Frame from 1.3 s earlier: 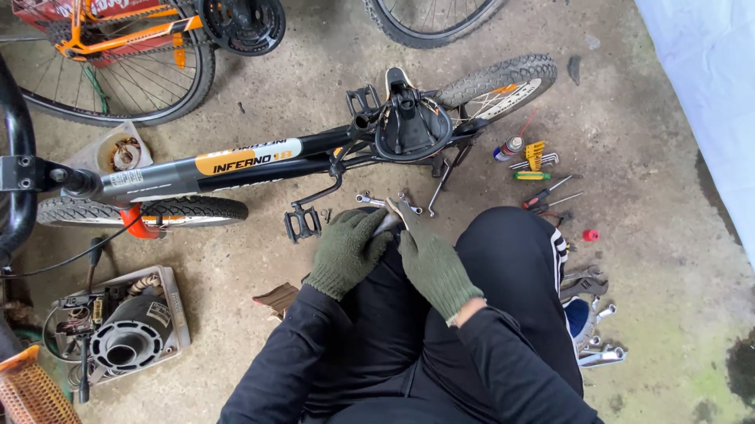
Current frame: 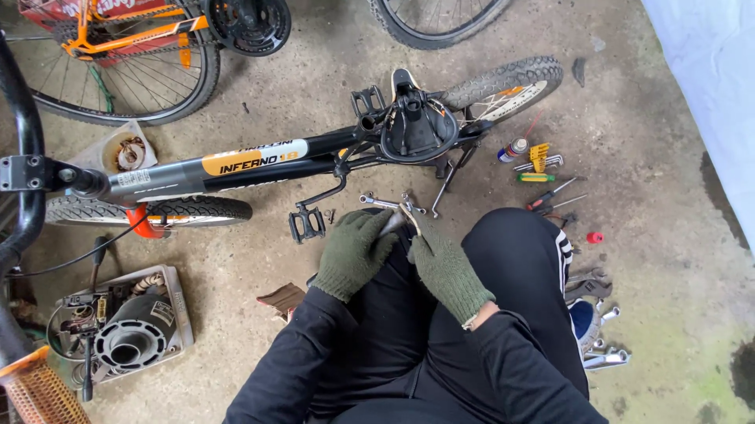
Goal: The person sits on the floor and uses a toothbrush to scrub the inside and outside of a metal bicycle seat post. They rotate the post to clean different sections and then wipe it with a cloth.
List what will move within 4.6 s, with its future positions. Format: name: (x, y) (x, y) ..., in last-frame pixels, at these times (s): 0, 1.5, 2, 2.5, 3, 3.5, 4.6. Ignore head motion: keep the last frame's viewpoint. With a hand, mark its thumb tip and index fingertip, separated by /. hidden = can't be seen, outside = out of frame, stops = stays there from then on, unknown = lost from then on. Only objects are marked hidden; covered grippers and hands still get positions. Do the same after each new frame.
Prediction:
right hand: (418, 246)/(412, 215) (411, 253)/(406, 210) (408, 256)/(403, 218) (410, 255)/(408, 217) (411, 258)/(408, 218) (407, 248)/(406, 210) (415, 265)/(409, 257)

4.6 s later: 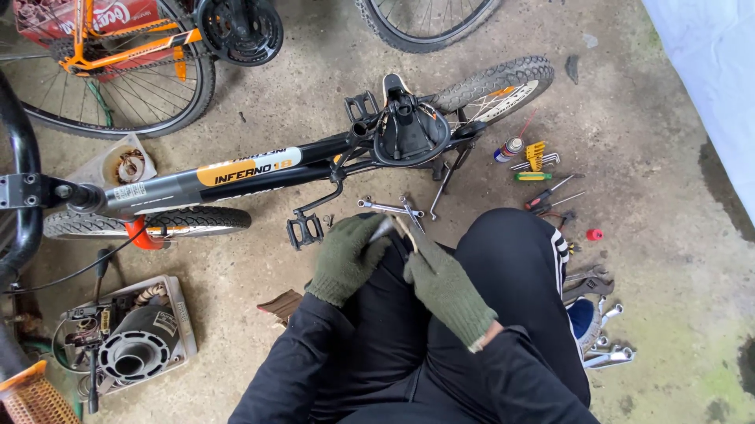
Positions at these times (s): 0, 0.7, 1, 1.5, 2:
metal bicycle seat post: (379, 231) (353, 210) (323, 187) (396, 205) (422, 173)
thin tan scrubbing tool: (405, 231) (388, 247) (404, 217) (444, 192) (480, 149)
left hand: (388, 241)/(384, 216) (366, 209)/(359, 188) (330, 161)/(301, 136) (358, 182)/(359, 166) (407, 196)/(409, 173)
right hand: (413, 271)/(406, 263) (401, 272)/(388, 239) (381, 248)/(394, 224) (416, 222)/(429, 208) (444, 172)/(445, 157)

